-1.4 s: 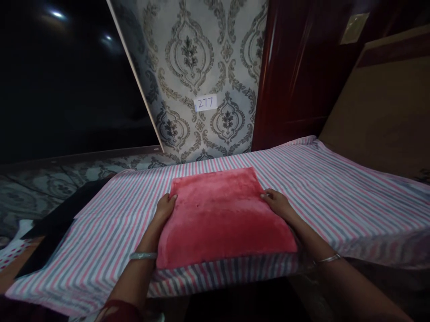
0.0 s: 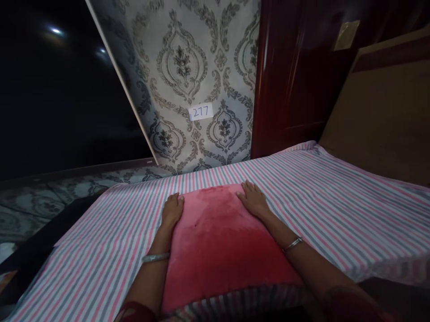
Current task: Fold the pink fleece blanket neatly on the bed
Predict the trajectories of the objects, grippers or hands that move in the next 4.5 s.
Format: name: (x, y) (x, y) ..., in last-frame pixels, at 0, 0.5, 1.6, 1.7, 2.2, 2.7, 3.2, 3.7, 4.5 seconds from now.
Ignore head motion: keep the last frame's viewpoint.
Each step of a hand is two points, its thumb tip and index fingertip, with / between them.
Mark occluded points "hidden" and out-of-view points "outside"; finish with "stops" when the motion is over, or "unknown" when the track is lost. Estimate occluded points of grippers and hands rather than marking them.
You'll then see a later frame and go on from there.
pink fleece blanket: (220, 239) (220, 239) (220, 241) (217, 240) (203, 170) (214, 208) (220, 225) (221, 229) (216, 227)
left hand: (182, 197)/(179, 194) (175, 195)/(178, 197) (183, 192)/(180, 195) (178, 187)/(175, 188) (158, 167)/(151, 152) (160, 228)/(159, 211) (165, 275)/(169, 263) (153, 266)/(152, 261) (160, 256)/(158, 259)
right hand: (238, 192)/(241, 184) (245, 184)/(246, 184) (246, 186)/(246, 186) (246, 180)/(246, 180) (256, 150)/(258, 141) (275, 202)/(273, 192) (290, 257)/(281, 241) (289, 244)/(287, 237) (279, 231)/(279, 238)

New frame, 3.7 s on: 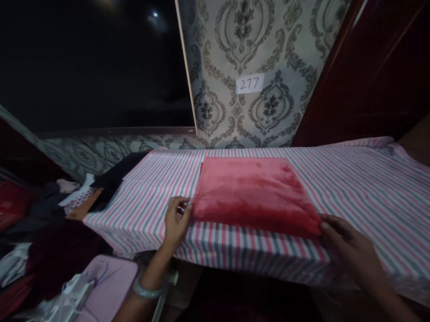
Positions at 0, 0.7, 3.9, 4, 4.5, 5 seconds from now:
pink fleece blanket: (252, 193) (247, 190) hidden (240, 192) (245, 190) (247, 190)
left hand: (192, 204)/(190, 202) (199, 198)/(195, 202) unknown
right hand: (319, 224)/(316, 219) (313, 209)/(308, 216) unknown

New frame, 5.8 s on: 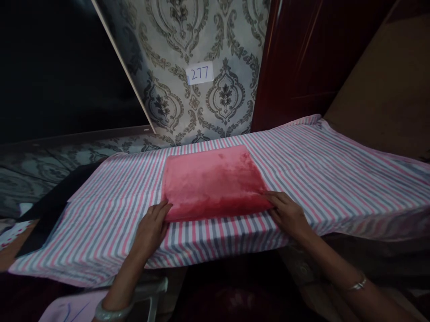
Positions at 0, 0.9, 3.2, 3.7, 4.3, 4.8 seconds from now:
left hand: (164, 220)/(172, 205) (206, 161)/(199, 154) (188, 165)/(181, 164) (205, 187)/(199, 175) (205, 193)/(199, 180) (177, 205)/(173, 194)
right hand: (270, 206)/(258, 195) (213, 155)/(215, 151) (227, 158)/(229, 160) (218, 179)/(217, 168) (222, 188)/(221, 175) (249, 198)/(244, 184)

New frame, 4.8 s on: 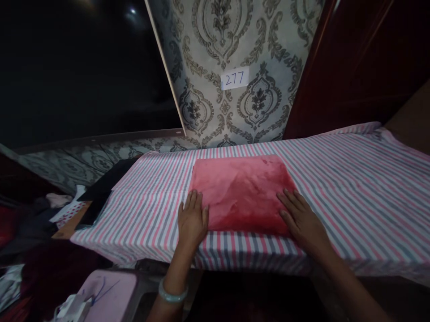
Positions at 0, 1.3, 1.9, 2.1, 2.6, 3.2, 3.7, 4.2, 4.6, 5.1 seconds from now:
left hand: (204, 206)/(200, 194) (244, 231)/(246, 211) (208, 225)/(207, 204) (209, 212)/(209, 197) (237, 164)/(233, 156) (237, 169)/(233, 162) (216, 161)/(211, 161) (205, 161)/(207, 162) (204, 161)/(205, 161) (224, 161)/(220, 155)
right hand: (282, 211)/(276, 194) (249, 223)/(244, 206) (285, 226)/(281, 206) (292, 208)/(281, 196) (249, 160)/(248, 156) (246, 168)/(247, 164) (255, 160)/(256, 160) stops

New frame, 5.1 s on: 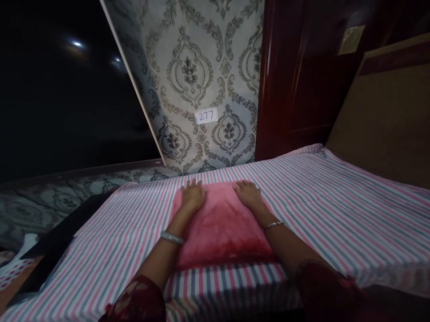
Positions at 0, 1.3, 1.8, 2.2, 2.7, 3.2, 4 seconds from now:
left hand: (205, 190)/(201, 183) (219, 204)/(215, 193) (215, 202)/(211, 192) (199, 198)/(193, 191) (198, 197)/(193, 190) (221, 218)/(218, 203) (210, 218)/(208, 205)
right hand: (235, 186)/(236, 185) (222, 202)/(216, 194) (223, 201)/(217, 192) (224, 198)/(221, 189) (236, 191)/(237, 185) (224, 217)/(221, 204) (235, 215)/(233, 202)

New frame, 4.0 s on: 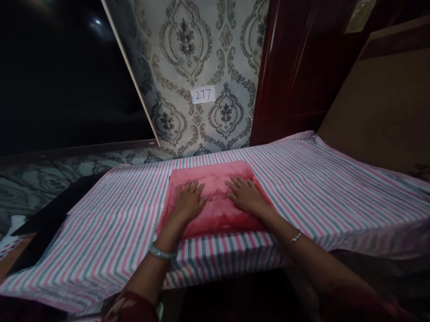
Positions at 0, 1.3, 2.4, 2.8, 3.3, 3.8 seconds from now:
left hand: (205, 197)/(202, 185) (219, 213)/(215, 197) (185, 217)/(183, 203) (183, 225)/(181, 209) (171, 232)/(178, 213) (179, 236)/(183, 215)
right hand: (229, 193)/(226, 183) (223, 209)/(219, 195) (252, 206)/(246, 194) (256, 212)/(251, 195) (265, 225)/(256, 202) (269, 224)/(257, 203)

